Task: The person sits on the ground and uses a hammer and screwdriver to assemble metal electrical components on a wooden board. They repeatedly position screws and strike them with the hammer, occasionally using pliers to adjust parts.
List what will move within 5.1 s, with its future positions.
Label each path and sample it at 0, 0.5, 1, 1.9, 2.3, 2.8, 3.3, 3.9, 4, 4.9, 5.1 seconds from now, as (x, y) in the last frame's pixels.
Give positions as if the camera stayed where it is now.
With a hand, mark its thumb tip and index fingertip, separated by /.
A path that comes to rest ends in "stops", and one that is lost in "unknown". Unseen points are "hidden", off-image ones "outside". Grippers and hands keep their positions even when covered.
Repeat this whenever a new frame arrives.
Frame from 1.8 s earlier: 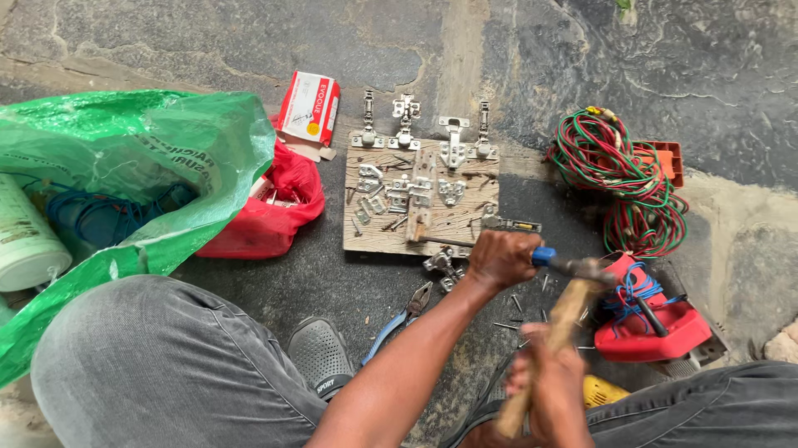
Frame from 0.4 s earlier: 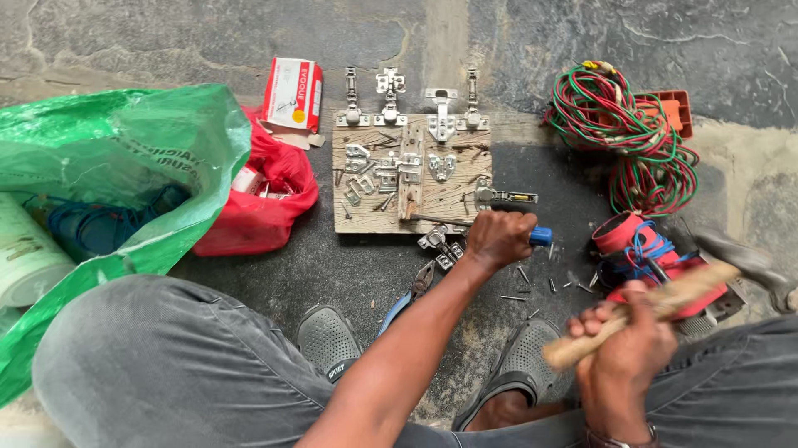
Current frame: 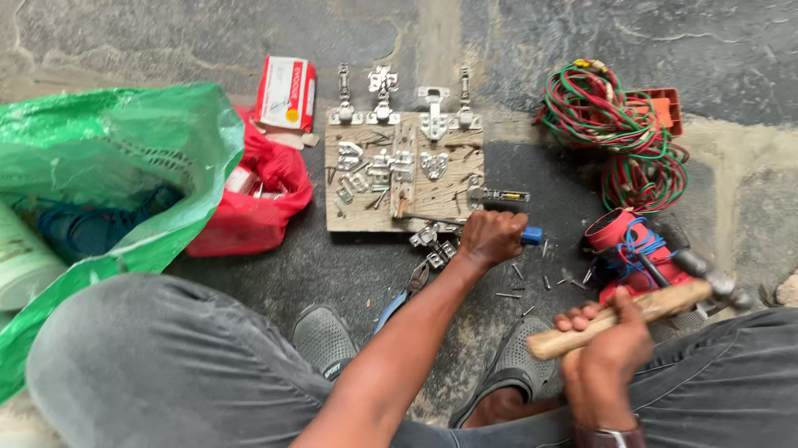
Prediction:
wooden-handled hammer: (648, 306) (550, 294) (552, 292) (526, 296) (525, 300) (526, 301) (539, 307) (531, 306) (534, 307) (527, 309) (527, 309)
blue-handled screwdriver: (480, 227) (476, 223) (472, 224) (387, 193) (376, 190) (409, 183) (388, 198) (393, 198) (398, 205) (415, 158) (437, 166)
wooden board with metal hinges: (405, 173) (405, 173) (405, 173) (405, 173) (405, 173) (415, 182) (409, 180) (419, 184) (418, 185) (421, 193) (421, 193)
left hand: (513, 225)/(508, 234) (513, 227)/(510, 227) (514, 228)/(505, 228) (394, 208)/(384, 204) (388, 200)/(378, 203) (420, 210)/(410, 204) (390, 215)/(382, 208) (417, 210)/(397, 215) (418, 216)/(394, 215) (452, 140)/(431, 164) (478, 166)/(469, 145)
right hand: (598, 295)/(595, 304) (552, 293)/(546, 302) (531, 289)/(528, 295) (511, 288)/(510, 299) (511, 290)/(511, 302) (515, 290)/(513, 302) (527, 294)/(525, 305) (520, 293)/(518, 305) (520, 292)/(518, 306) (518, 293)/(514, 306) (516, 294)/(512, 309)

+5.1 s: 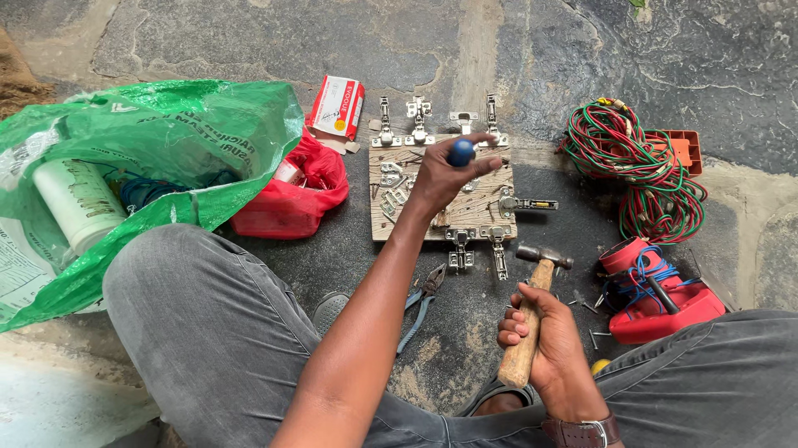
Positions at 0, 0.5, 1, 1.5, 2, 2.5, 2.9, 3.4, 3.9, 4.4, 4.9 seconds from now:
wooden-handled hammer: (534, 300) (655, 189) (579, 195) (551, 215) (590, 215) (573, 200) (525, 194) (555, 216) (586, 210) (575, 208) (575, 214)
blue-handled screwdriver: (456, 162) (444, 172) (475, 174) (453, 167) (474, 153) (467, 164) (476, 163) (435, 142) (449, 133) (448, 253) (393, 368)
left hand: (493, 162)/(487, 145) (497, 171)/(497, 157) (494, 170)/(495, 157) (470, 157)/(466, 155) (473, 146)/(477, 139) (474, 155)/(477, 152) (483, 161)/(483, 157) (440, 130)/(445, 126) (445, 125)/(451, 122) (467, 260)/(462, 249) (463, 288)/(458, 283)
right hand: (524, 284)/(519, 299) (578, 229)/(584, 212) (528, 219)/(542, 212) (526, 228)/(534, 246) (567, 224)/(570, 245) (553, 217)/(555, 233) (510, 207)/(532, 211) (530, 219)/(534, 238) (565, 205)/(563, 222) (556, 206)/(549, 223) (554, 212)/(553, 230)

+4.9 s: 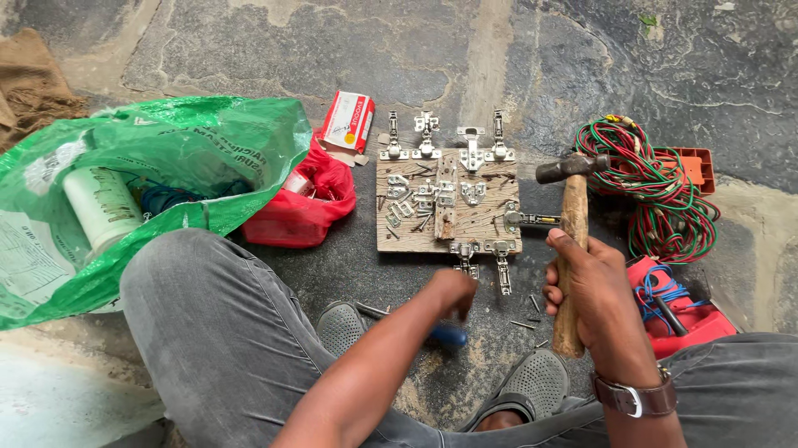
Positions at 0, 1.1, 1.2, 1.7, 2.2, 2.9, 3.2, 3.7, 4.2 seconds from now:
wooden-handled hammer: (574, 234) (547, 242) (544, 241) (540, 247) (536, 249) (516, 253) (506, 256) (481, 211) (461, 237)
left hand: (467, 303)/(463, 298) (445, 207)/(447, 204) (443, 208)/(447, 204) (441, 212)/(443, 205) (443, 211)/(442, 208) (442, 214)/(448, 210) (442, 213)/(448, 210) (450, 216)/(441, 186) (449, 215)/(438, 178)
right hand: (553, 232)/(553, 249) (526, 243)/(530, 261) (523, 243)/(527, 261) (519, 247)/(525, 264) (516, 252)/(519, 266) (495, 257)/(500, 271) (488, 262)/(495, 277) (467, 226)/(482, 224) (470, 250)/(478, 247)

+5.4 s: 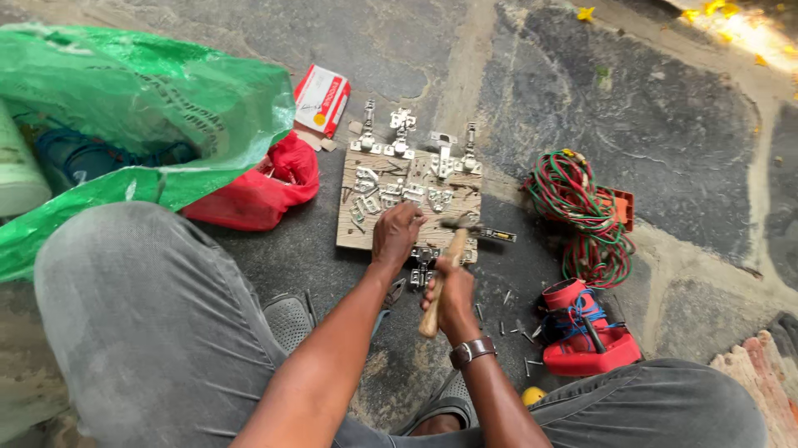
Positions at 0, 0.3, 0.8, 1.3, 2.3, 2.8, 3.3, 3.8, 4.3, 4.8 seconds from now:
wooden-handled hammer: (451, 259) (438, 259) (451, 260) (462, 239) (446, 254) (451, 257) (448, 269) (466, 271) (466, 280) (463, 270)
blue-handled pliers: (387, 305) (387, 305) (387, 305) (387, 305) (387, 305) (387, 305) (387, 305) (399, 317) (379, 334) (414, 307)
left hand: (426, 219)/(420, 218) (411, 205)/(412, 204) (411, 223)/(415, 208) (417, 223)/(417, 217) (423, 216)/(416, 218) (402, 190)/(405, 200) (361, 286)/(354, 283) (385, 301)/(374, 297) (384, 312)/(381, 307) (406, 279)/(399, 278)
right hand: (441, 261)/(436, 267) (429, 254)/(424, 259) (439, 256)/(434, 257) (446, 252)/(447, 260) (434, 267)/(446, 261) (436, 269)/(445, 268) (432, 279)/(437, 278) (453, 284)/(458, 282) (442, 291)/(445, 283) (381, 294)/(385, 292)

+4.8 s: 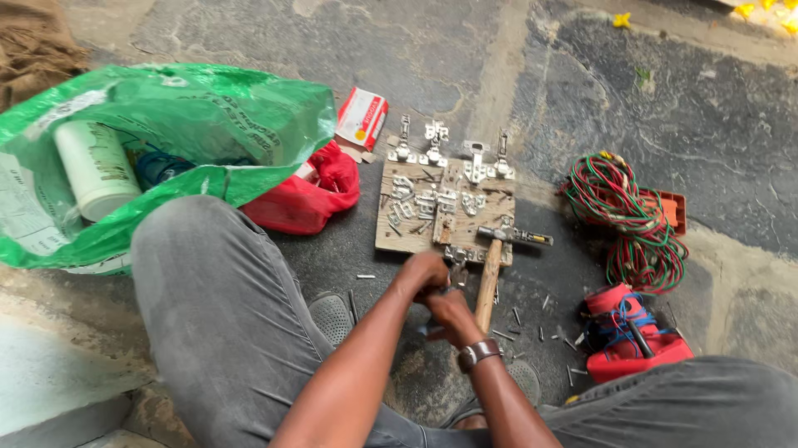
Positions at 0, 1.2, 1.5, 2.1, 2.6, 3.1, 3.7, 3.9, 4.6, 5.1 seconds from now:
blue-handled pliers: (441, 299) (451, 201) (453, 203) (462, 202) (478, 191) (464, 272) (473, 224) (464, 206) (440, 198) (462, 196)
left hand: (442, 283)/(436, 282) (437, 217)/(445, 221) (432, 218)/(436, 219) (436, 233)/(441, 221) (431, 199)/(433, 204) (440, 221)/(449, 232) (448, 281)/(445, 283) (449, 246)/(445, 252) (462, 250)/(445, 219) (452, 234)/(446, 227)
right hand: (415, 295)/(419, 294) (431, 240)/(443, 233) (430, 243)/(459, 235) (437, 239)/(462, 225) (476, 229)/(471, 208) (476, 301)/(476, 299) (491, 247)/(493, 226) (490, 227)/(483, 202) (459, 210)/(460, 201) (495, 227)/(495, 195)

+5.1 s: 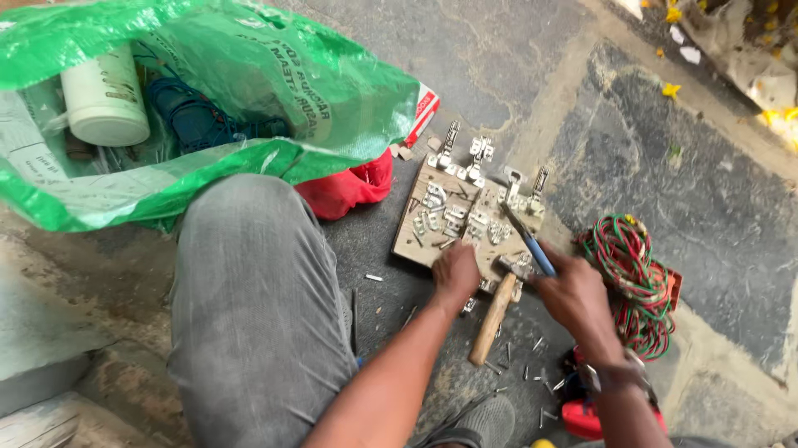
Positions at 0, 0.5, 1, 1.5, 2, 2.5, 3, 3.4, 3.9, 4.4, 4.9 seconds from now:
blue-handled pliers: (532, 245) (539, 309) (552, 305) (549, 279) (526, 273) (532, 308) (547, 278) (523, 266) (547, 273) (518, 317) (560, 311)
left hand: (468, 258)/(462, 248) (486, 263)/(489, 274) (429, 294)/(427, 289) (480, 294)/(488, 263) (467, 289)/(478, 258) (482, 244)/(487, 259) (460, 314)/(449, 310) (463, 297)/(480, 262) (467, 269)/(464, 258) (484, 276)/(481, 297) (419, 307)/(418, 312)
right hand: (536, 278)/(542, 243) (543, 341)/(538, 314) (562, 339)/(562, 310) (552, 299)/(550, 279) (522, 289)/(529, 273) (549, 336)/(533, 301) (547, 292)/(545, 270) (522, 284)/(526, 265) (551, 301)/(545, 274) (544, 341)/(521, 313) (581, 345)/(569, 316)

